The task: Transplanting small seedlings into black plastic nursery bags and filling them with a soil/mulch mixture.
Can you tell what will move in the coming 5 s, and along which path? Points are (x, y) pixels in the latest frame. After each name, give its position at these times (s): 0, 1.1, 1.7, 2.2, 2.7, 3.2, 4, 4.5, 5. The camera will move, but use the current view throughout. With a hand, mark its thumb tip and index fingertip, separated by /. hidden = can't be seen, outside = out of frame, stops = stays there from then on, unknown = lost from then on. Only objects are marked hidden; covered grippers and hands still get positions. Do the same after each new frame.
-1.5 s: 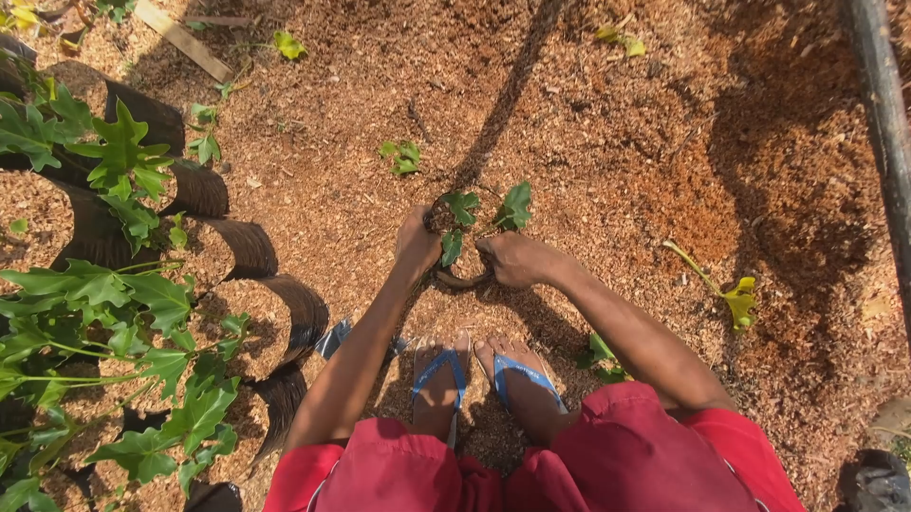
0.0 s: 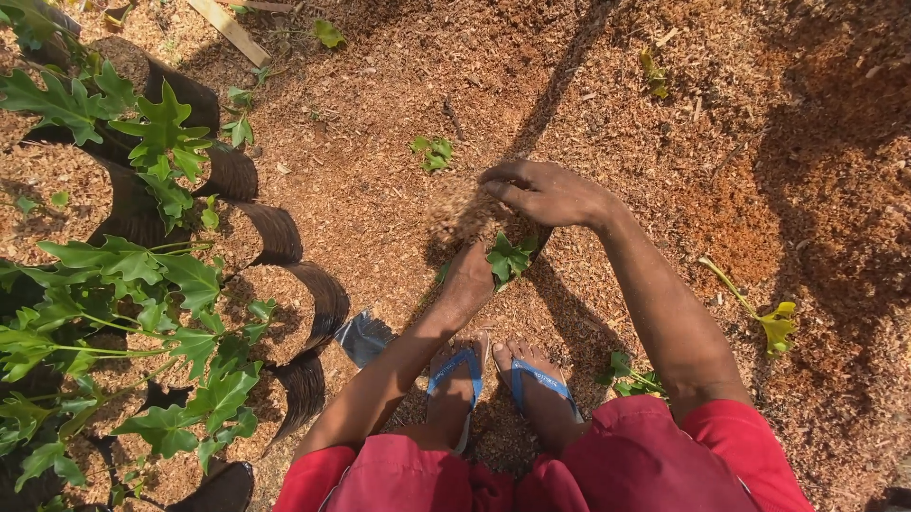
black nursery bag with small seedling: (495, 239) (493, 228) (487, 234) (487, 227) (474, 227) (474, 227) (474, 227) (474, 227) (486, 228)
left hand: (486, 267)/(498, 265) (486, 246)/(491, 194) (470, 235)/(434, 210) (496, 252)/(504, 231) (436, 196)/(435, 199) (509, 250)/(486, 219) (401, 187)/(400, 164) (432, 216)/(433, 221) (477, 213)/(487, 211)
right hand: (480, 183)/(481, 179) (518, 181)/(518, 174) (620, 181)/(668, 173) (548, 184)/(572, 172) (553, 196)/(546, 203) (565, 256)/(568, 225) (564, 176)/(561, 161) (524, 220)/(536, 199) (501, 170)/(485, 176)

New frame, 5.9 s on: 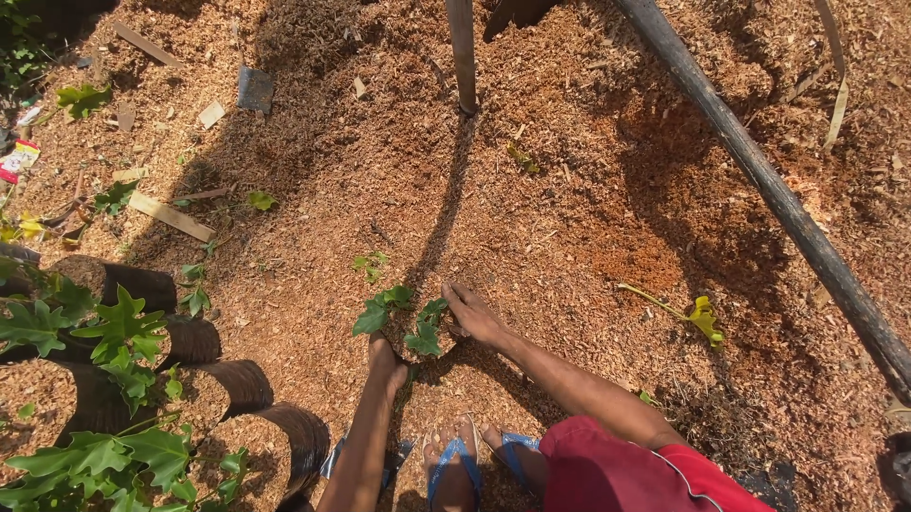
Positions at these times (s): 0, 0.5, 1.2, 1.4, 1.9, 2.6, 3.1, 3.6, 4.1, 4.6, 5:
black nursery bag with small seedling: (423, 323) (426, 318) (401, 363) (320, 488) outside outside outside outside stops
open black nursery bag: (336, 458) (336, 458) (336, 458) (336, 458) (336, 458) (336, 458) (336, 458) (336, 458) (381, 476) (387, 447) (386, 407)
left hand: (381, 330)/(397, 326) (382, 319)/(395, 328) (310, 391)/(374, 385) outside outside outside outside outside outside (363, 475)/(326, 473) (318, 417)/(319, 414)
right hand: (442, 282)/(447, 285) (444, 282)/(455, 280) (438, 283)/(438, 284) (360, 343)/(355, 344) outside outside outside outside outside (351, 458)/(359, 458) (315, 454)/(310, 439)

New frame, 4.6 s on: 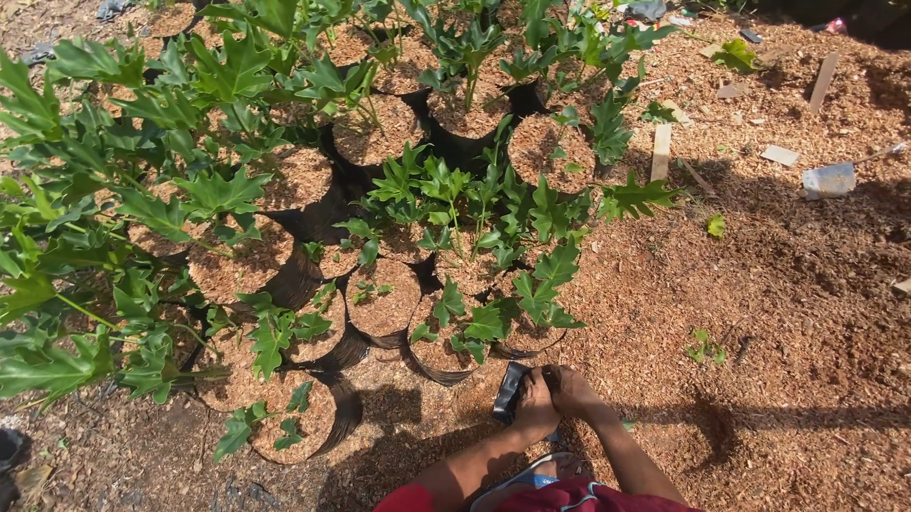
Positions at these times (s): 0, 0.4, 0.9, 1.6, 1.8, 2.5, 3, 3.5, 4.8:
open black nursery bag: (515, 393) (582, 383) (778, 333) outside outside outside outside outside (832, 511)
flat black nursery bag: hidden hidden (715, 361) (704, 368) (663, 380) (647, 373) stops
left hand: (553, 402)/(541, 368) (596, 351)/(591, 349) (735, 341)/(688, 275) (693, 360)/(674, 348) (639, 364)/(629, 352) (886, 478)/(880, 465) outside (889, 434)/(895, 410) (762, 458)/(796, 427)
right hand: (545, 380)/(543, 386) (598, 370)/(590, 355) (788, 326)/(784, 333) outside outside outside (694, 483)/(704, 448) outside outside

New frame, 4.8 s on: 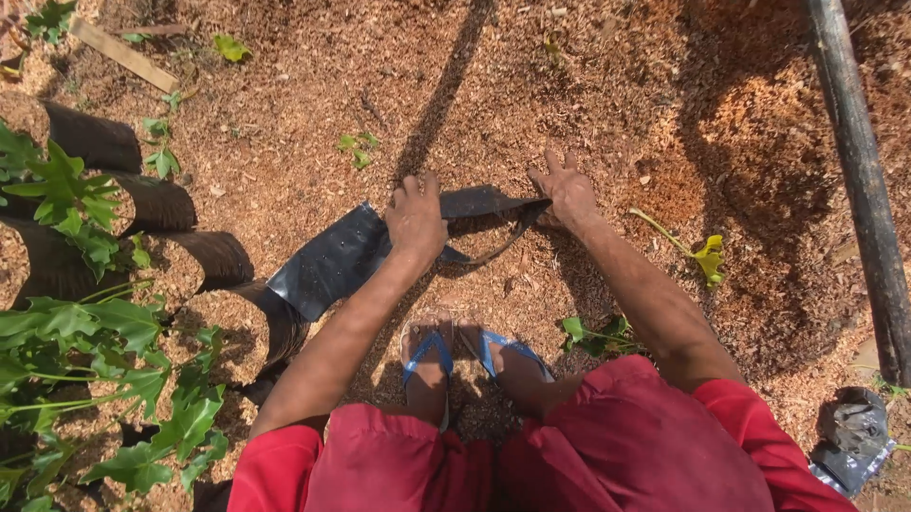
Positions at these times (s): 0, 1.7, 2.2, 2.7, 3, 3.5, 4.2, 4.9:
open black nursery bag: (481, 225) (484, 215) (480, 211) (480, 215) (472, 215) (459, 205) (467, 207) (457, 220)
left hand: (444, 224)/(429, 176) (475, 258)/(470, 252) (440, 229)/(441, 248) (401, 197)/(409, 201) (445, 183)/(438, 198) (495, 250)/(468, 245) (433, 195)/(417, 177) (440, 178)/(414, 163)
right hand: (583, 163)/(568, 139) (569, 201)/(564, 183) (486, 216)/(463, 183) (506, 248)/(488, 232) (512, 236)/(537, 198) (530, 168)/(548, 159) (452, 225)/(448, 224) (460, 231)/(450, 221)

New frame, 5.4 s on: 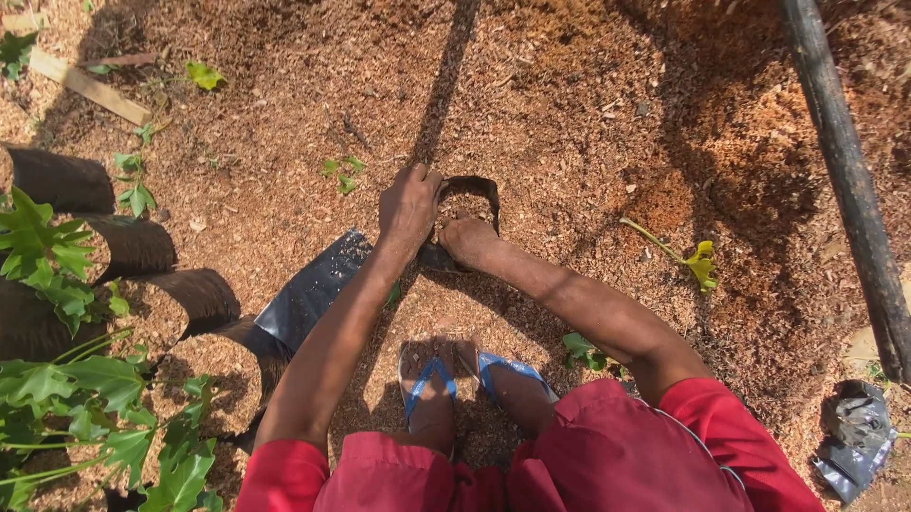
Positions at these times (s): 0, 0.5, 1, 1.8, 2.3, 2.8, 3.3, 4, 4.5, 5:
open black nursery bag: (461, 220) (475, 232) (475, 232) (475, 232) (475, 232) (475, 232) (475, 232) (464, 226) (450, 217) (452, 223)
leafy seedling with root ball: (588, 353) (588, 353) (647, 367) (710, 254) (686, 218) (619, 183) (661, 119) (570, 139) (433, 143) (466, 191)
yellow leaf with long stalk: (692, 262) (692, 262) (692, 262) (716, 257) (715, 257) (701, 261) stops
left hand: (440, 184)/(443, 178) (643, 296)/(634, 295) (727, 398)/(736, 378) (763, 341)/(701, 282) (732, 308)/(688, 287) (702, 265)/(651, 254) (697, 196)/(687, 184) (439, 217)/(411, 179) (424, 181)/(419, 183) (481, 212)/(470, 197)
right hand: (450, 235)/(457, 240) (654, 322)/(638, 302) (730, 405)/(734, 369) (759, 343)/(760, 337) (766, 312)/(757, 325) (784, 325)/(764, 337) (781, 335)/(823, 243) (487, 178)/(507, 146) (424, 217)/(439, 187) (584, 134)/(615, 115)

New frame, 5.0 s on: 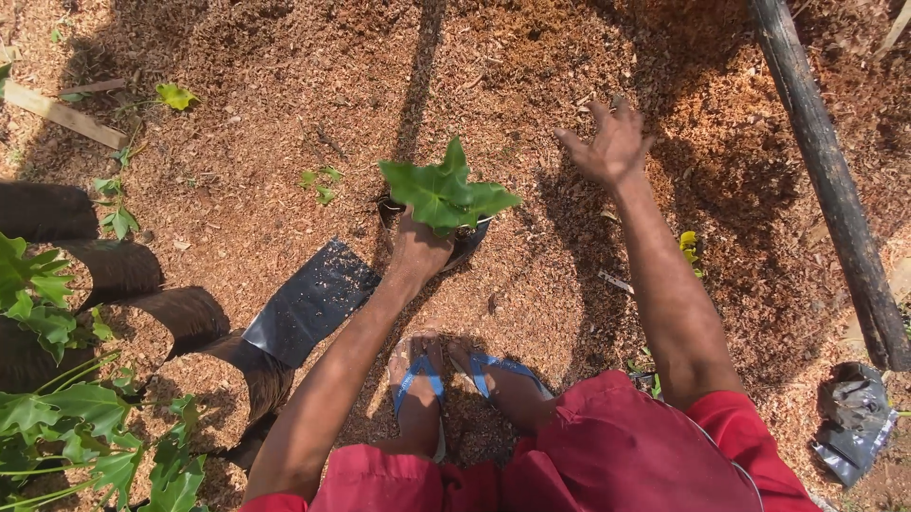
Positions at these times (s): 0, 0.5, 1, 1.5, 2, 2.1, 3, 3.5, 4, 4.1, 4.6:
leafy seedling with root ball: (444, 196) (419, 220) (469, 278) (453, 236) (384, 173) (377, 156) (452, 166) (467, 261) (459, 271) (460, 268) (457, 236)
left hand: (454, 218)/(443, 203) (422, 238)/(423, 233) (435, 276)/(437, 276) (404, 227)/(436, 214) (360, 189)/(387, 179) (355, 187)/(381, 177) (462, 229)/(415, 179) (452, 265)/(442, 222) (434, 261)/(434, 234) (433, 253)/(437, 230) (428, 262)/(437, 231)
right hand: (551, 133)/(582, 111) (511, 230)/(511, 209) (402, 204)/(420, 200) (468, 178)/(504, 131) (484, 181)/(478, 152) (435, 234)/(445, 187) (616, 160)/(607, 131) (515, 234)/(520, 192) (421, 218)/(420, 197) (417, 142)/(419, 127) (458, 154)/(490, 121)

